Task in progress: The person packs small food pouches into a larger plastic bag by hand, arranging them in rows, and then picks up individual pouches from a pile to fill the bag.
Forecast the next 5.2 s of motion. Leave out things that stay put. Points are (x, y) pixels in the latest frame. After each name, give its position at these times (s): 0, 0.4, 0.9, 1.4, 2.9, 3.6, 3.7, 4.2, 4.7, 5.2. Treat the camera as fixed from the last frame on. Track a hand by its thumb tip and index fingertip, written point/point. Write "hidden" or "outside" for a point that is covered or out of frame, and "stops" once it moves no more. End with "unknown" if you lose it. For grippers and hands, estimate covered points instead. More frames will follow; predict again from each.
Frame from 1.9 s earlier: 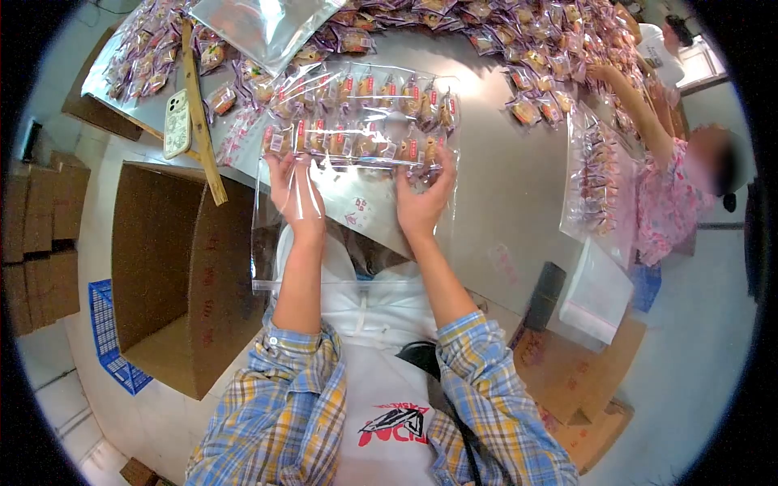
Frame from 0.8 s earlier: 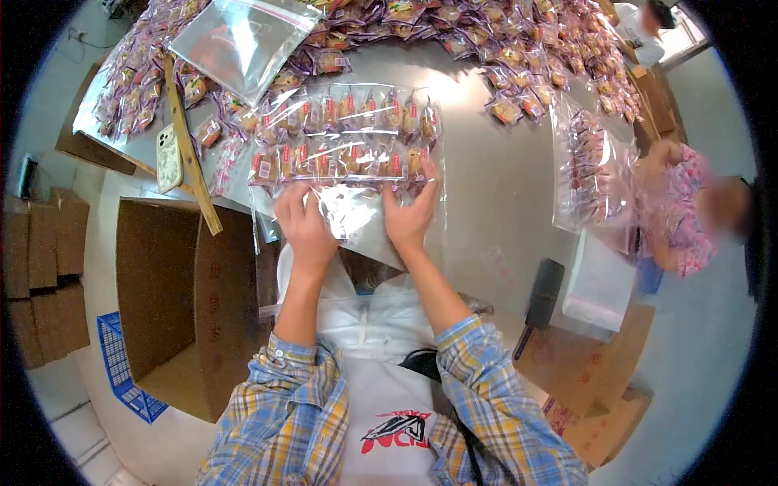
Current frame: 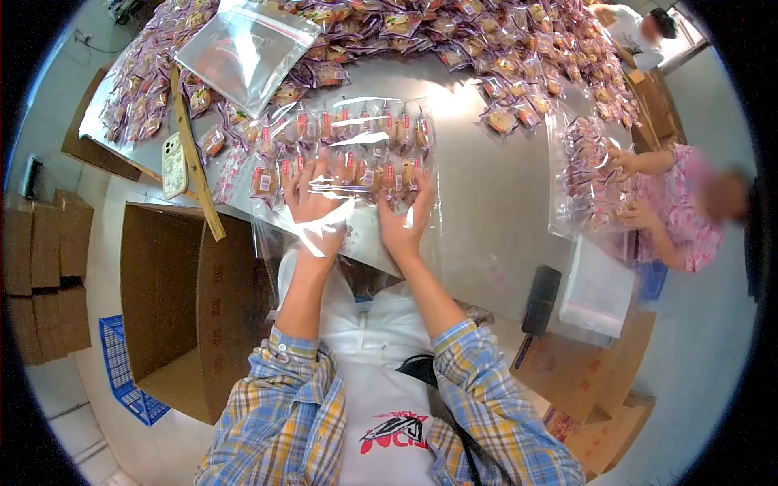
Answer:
clear plastic bag with rows of pouches: (346, 192) (348, 191) (345, 188) (345, 187) (337, 178) (333, 177) (332, 178) (331, 178) (328, 179) (333, 186)
purple-edged snack pouch: (500, 120) (500, 120) (500, 120) (500, 120) (500, 120) (488, 139) (490, 144) (386, 288) (398, 252) (407, 244)
left hand: (333, 198)/(344, 165) (345, 190)/(348, 164) (354, 201)/(357, 171) (369, 194)/(356, 163) (396, 194)/(391, 169) (400, 192)/(395, 167) (399, 192)/(395, 167) stops
right hand: (380, 196)/(416, 169) (381, 194)/(416, 169) (380, 192)/(414, 169) (381, 193)/(413, 169) (481, 193)/(485, 174) (483, 142)/(502, 130) (484, 155)/(504, 131) (396, 309)/(402, 272) (397, 265)/(414, 244) (398, 256)/(419, 239)

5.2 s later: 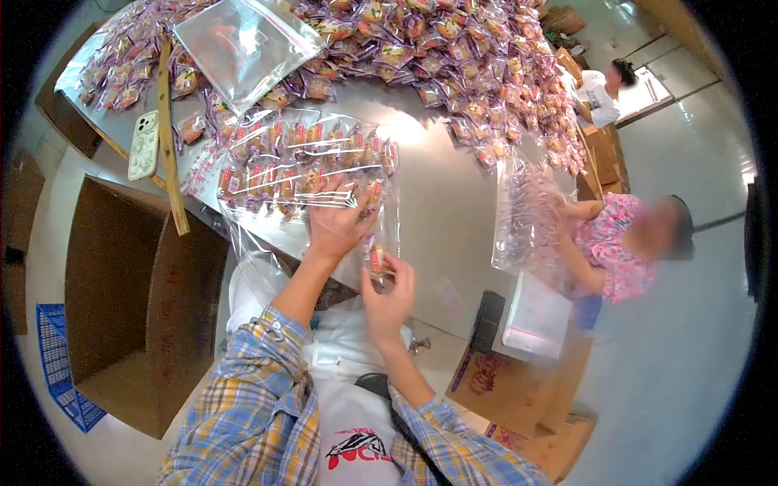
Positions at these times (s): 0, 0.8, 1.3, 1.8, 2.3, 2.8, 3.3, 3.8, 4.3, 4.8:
clear plastic bag with rows of pouches: (310, 197) (308, 196) (309, 196) (315, 200) (320, 202) (319, 202) (319, 201) (324, 204) stops
purple-edged snack pouch: (377, 260) (379, 246) (389, 226) (394, 216) (393, 211) (394, 202) hidden hidden hidden hidden
left hand: (372, 210)/(369, 190) (375, 215)/(368, 190) (368, 217)/(377, 198) (380, 234)/(397, 207) (384, 223)/(394, 200) (384, 202)/(392, 177) (385, 212)/(392, 186) (341, 218)/(351, 189) (345, 224)/(346, 192) (315, 228)/(317, 186)
right hand: (367, 271)/(388, 257) (375, 265)/(383, 240) (381, 245)/(390, 226) (389, 242)/(402, 214) (394, 259)/(396, 235) (395, 265)/(393, 245) (392, 272)/(389, 255) (405, 284)/(402, 273) (338, 306)/(356, 267) (370, 229)/(376, 200)

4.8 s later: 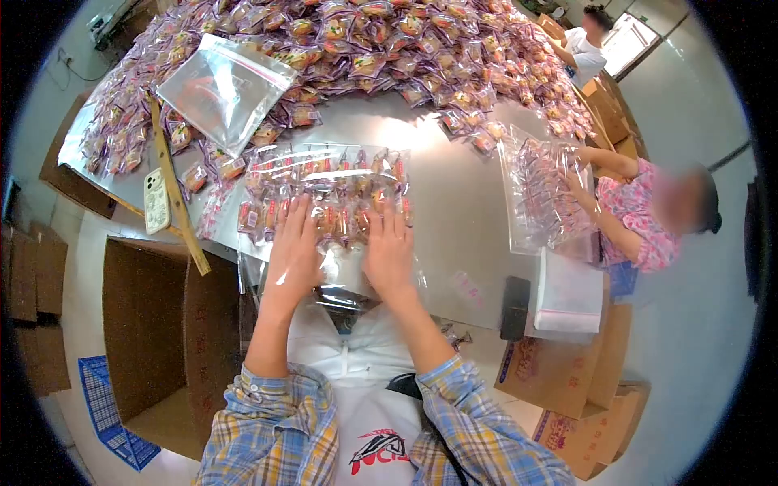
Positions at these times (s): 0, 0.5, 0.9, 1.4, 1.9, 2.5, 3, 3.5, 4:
clear plastic bag with rows of pouches: (327, 225) (327, 219) (331, 215) (334, 214) (338, 209) (340, 208) (336, 204) (330, 204) (331, 208)
purple-edged snack pouch: (455, 122) (455, 122) (455, 122) (455, 122) (455, 122) (455, 122) (455, 122) (443, 129) (439, 215)
left hand: (320, 248)/(313, 209) (300, 231)/(299, 204) (309, 221)/(305, 199) (329, 223)/(337, 195) (328, 218)/(328, 194) (362, 220)/(363, 193) (352, 219)/(358, 205) (364, 226)/(372, 204) (364, 224)/(365, 206)
right hand: (374, 239)/(374, 209) (368, 228)/(373, 201) (367, 227)/(369, 197) (357, 223)/(357, 201) (354, 215)/(358, 184) (420, 229)/(421, 214) (448, 142)/(461, 115) (440, 139)/(448, 123) (420, 235)/(443, 202)

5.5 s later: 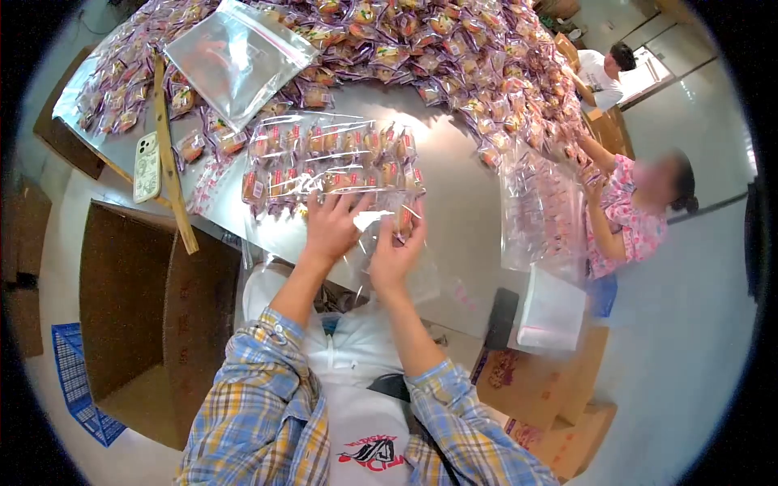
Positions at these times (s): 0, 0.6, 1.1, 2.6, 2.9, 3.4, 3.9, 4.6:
clear plastic bag with rows of pouches: (338, 198) (335, 201) (338, 193) (330, 178) (333, 181) (331, 177) (331, 179) (351, 213)
purple-edged snack pouch: (405, 220) (377, 191) (390, 189) (372, 162) (375, 161) hidden hidden hidden
left hand: (366, 213)/(368, 196) (366, 216)/(362, 198) (365, 193)/(363, 179) (354, 172)/(348, 154) (358, 171)/(351, 151) (346, 170)/(344, 149) (350, 174)/(347, 148) (380, 223)/(371, 193)
right hand: (386, 218)/(415, 200) (365, 204)/(388, 170) (378, 199)/(394, 167) (367, 174)/(375, 145) (365, 169)/(378, 144) (360, 166)/(376, 147) (357, 168)/(359, 143) (453, 254)/(456, 246)

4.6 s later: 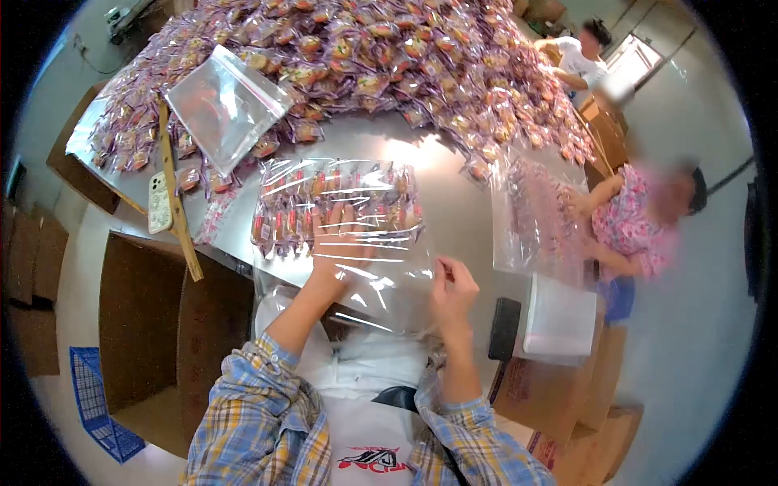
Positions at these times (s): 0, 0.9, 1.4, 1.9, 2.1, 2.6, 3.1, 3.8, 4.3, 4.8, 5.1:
clear plastic bag with rows of pouches: (340, 234) (356, 257) (358, 256) (353, 264) (350, 264) (361, 273) (365, 279) (360, 281) (357, 281) (354, 276) (352, 275)
left hand: (370, 243)/(359, 215) (398, 280)/(415, 250) (408, 277)/(431, 261) (401, 284)/(419, 266) (411, 290)/(420, 265) (431, 298)/(437, 271) (424, 295)/(432, 267) (394, 306)/(406, 286) (392, 294)/(407, 271) (386, 282)/(398, 264) (384, 283)/(392, 261)
right hand: (439, 265)/(441, 257) (438, 320)/(442, 310) (440, 326)/(442, 316) (442, 319)/(445, 310) (435, 317)/(439, 308) (443, 308)/(445, 301) (457, 315)/(462, 301) (418, 344)/(428, 347) (406, 298)/(421, 270) (410, 278)/(412, 258) (409, 282)/(409, 265)

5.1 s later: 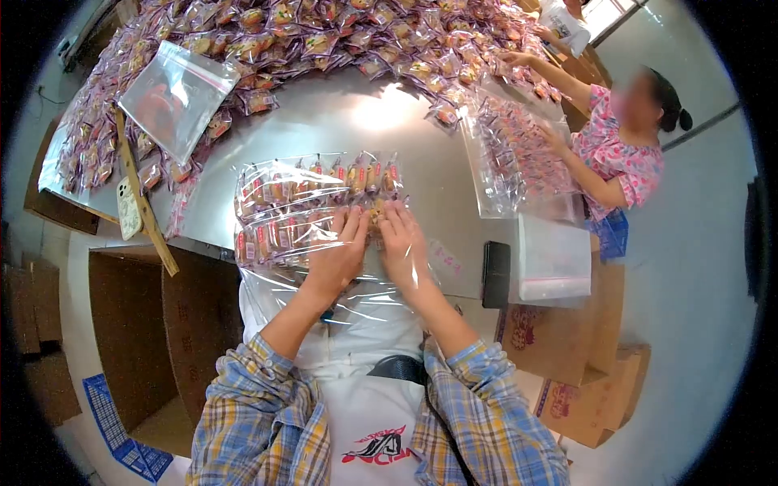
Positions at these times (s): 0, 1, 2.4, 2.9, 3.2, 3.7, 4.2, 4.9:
left hand: (359, 239)/(363, 213) (392, 249)/(399, 218) (333, 250)/(342, 218) (339, 233)/(345, 211) (336, 234)/(338, 220) (341, 233)/(342, 204) (333, 231)/(337, 206) (325, 244)/(324, 212)
right hand: (386, 234)/(382, 215) (409, 273)/(408, 258) (367, 239)/(367, 203) (369, 227)/(360, 201) (364, 226)/(360, 201) (357, 233)/(355, 206) (363, 234)/(357, 209) (370, 254)/(382, 215)

